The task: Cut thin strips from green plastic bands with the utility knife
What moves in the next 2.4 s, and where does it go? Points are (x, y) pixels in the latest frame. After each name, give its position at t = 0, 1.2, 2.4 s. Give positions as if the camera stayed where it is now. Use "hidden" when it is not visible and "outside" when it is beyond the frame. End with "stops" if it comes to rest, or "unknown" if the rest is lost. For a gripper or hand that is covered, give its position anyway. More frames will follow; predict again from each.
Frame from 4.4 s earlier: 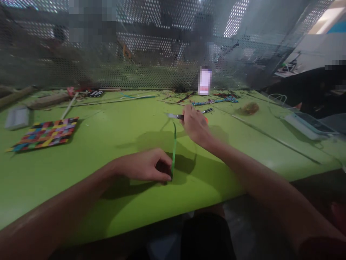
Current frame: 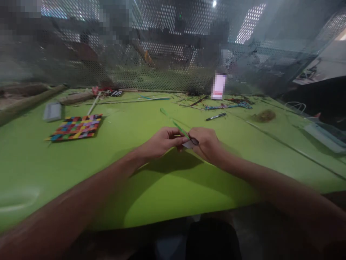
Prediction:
green plastic band: (176, 126) (183, 130) (181, 129)

